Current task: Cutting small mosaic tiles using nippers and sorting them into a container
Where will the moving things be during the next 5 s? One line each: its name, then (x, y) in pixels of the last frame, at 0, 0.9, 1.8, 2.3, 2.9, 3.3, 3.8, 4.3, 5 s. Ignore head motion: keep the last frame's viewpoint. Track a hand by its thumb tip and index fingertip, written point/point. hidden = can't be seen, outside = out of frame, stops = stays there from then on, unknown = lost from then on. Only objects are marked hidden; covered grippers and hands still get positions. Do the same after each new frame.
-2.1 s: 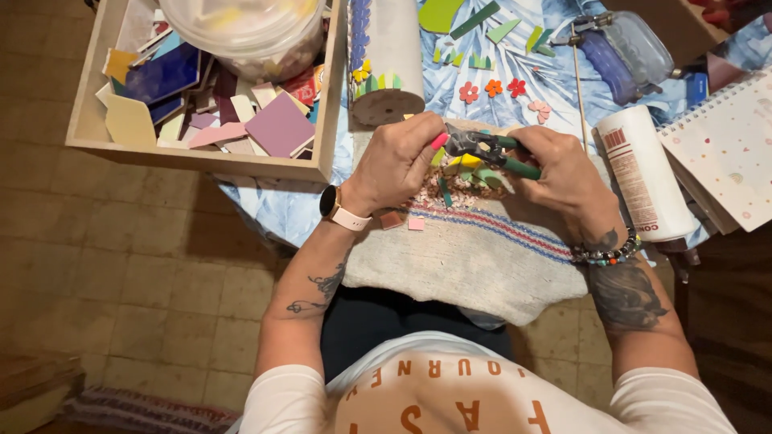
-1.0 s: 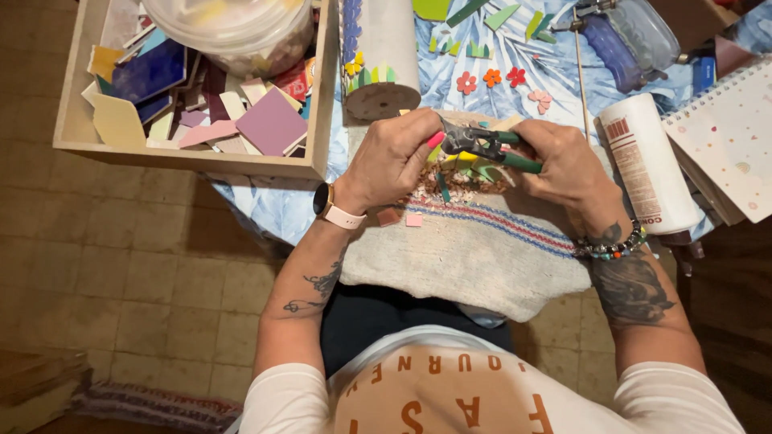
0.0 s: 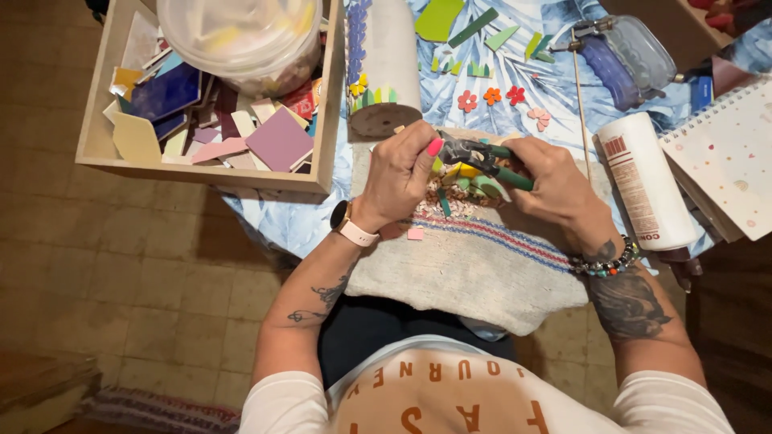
left hand: (437, 141)/(437, 156) (437, 146)/(437, 156) (440, 152)/(437, 162) (441, 153)/(438, 162) (439, 154)/(439, 161) stops
right hand: (504, 179)/(498, 153) (501, 176)/(501, 158) (506, 175)/(508, 156) (505, 175)/(512, 162) (505, 178)/(511, 164) (504, 176)/(508, 164) (501, 180)/(506, 155) (501, 178)/(507, 155) (508, 173)/(510, 162)

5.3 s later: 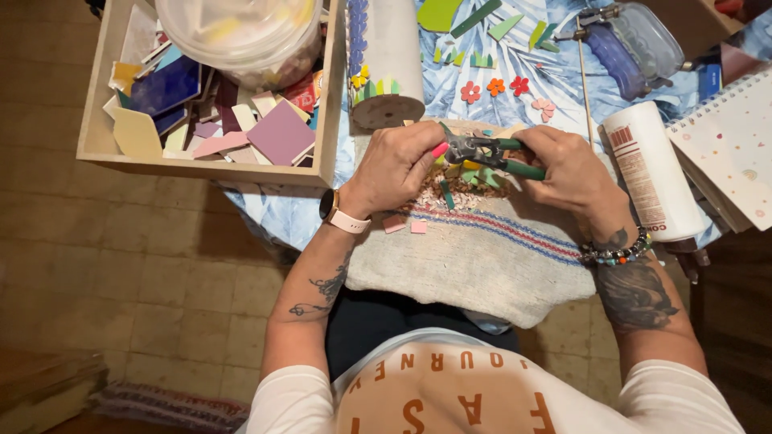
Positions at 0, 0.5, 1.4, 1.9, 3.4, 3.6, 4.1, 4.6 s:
green-handled tile nippers: (486, 152) (488, 153) (490, 229) (484, 228) (492, 237) stops
tiny pink tile petal: hidden hidden hidden (445, 160) (469, 181) (471, 177) (574, 118) (532, 100)
left hand: (439, 149)/(441, 155) (438, 148)/(440, 155) (451, 141)/(452, 157) (440, 156)/(445, 166) (444, 211)/(472, 181) (445, 211)/(472, 180) (470, 171)/(501, 151) (467, 151)/(490, 136)
right hand: (507, 168)/(512, 148) (514, 165)/(519, 155) (512, 263)/(535, 211) (500, 266)/(523, 205) (478, 187)/(467, 168) (478, 184)/(470, 161) (578, 127)/(580, 118) (537, 104)/(537, 105)

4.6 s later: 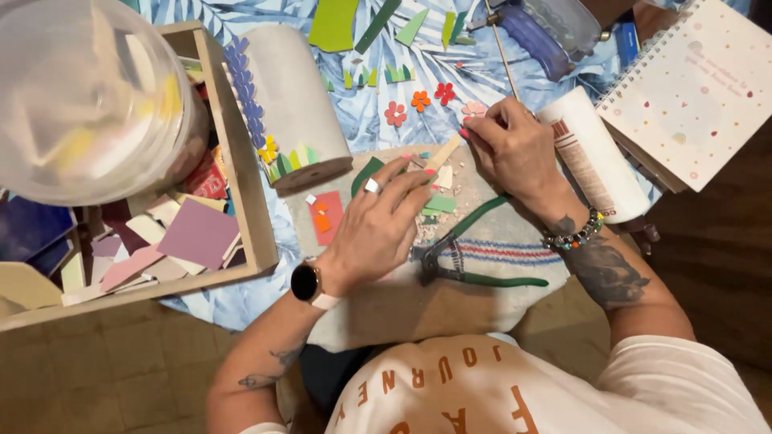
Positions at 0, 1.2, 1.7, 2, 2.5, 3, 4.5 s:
right hand: (472, 125)/(471, 126) (470, 128)/(465, 124) (471, 126)/(468, 125) (470, 129)/(477, 119) (473, 122)/(471, 117) (471, 120)/(477, 104) (472, 120)/(481, 107)

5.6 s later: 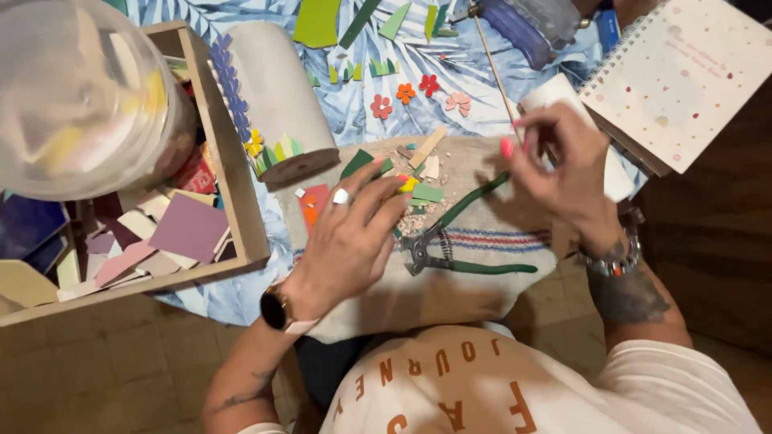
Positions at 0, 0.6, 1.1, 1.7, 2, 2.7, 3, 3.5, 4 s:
green-handled tile nippers: (446, 247) (446, 240) (566, 219) (513, 194) (522, 188) (532, 190) (559, 175) (520, 161) (500, 184)
long pink tile strip: (124, 262) (124, 262) (124, 262) (124, 262) (124, 262) (124, 262) (124, 262) (143, 248) (316, 266)
left hand: (383, 219)/(405, 201) (335, 306)/(338, 284) (350, 254)/(355, 225) (320, 296)/(328, 273) (312, 298)/(319, 274) (339, 292)/(342, 286) (348, 286)/(351, 279) (143, 252)/(115, 243) (285, 287)/(288, 282)
right hand: (510, 136)/(515, 126) (453, 275)/(471, 257) (602, 247)/(593, 230) (542, 224)/(548, 219) (550, 221)/(550, 217) (551, 227)/(550, 212) (583, 204)/(559, 184) (539, 192)/(531, 196) (514, 224)/(513, 211)

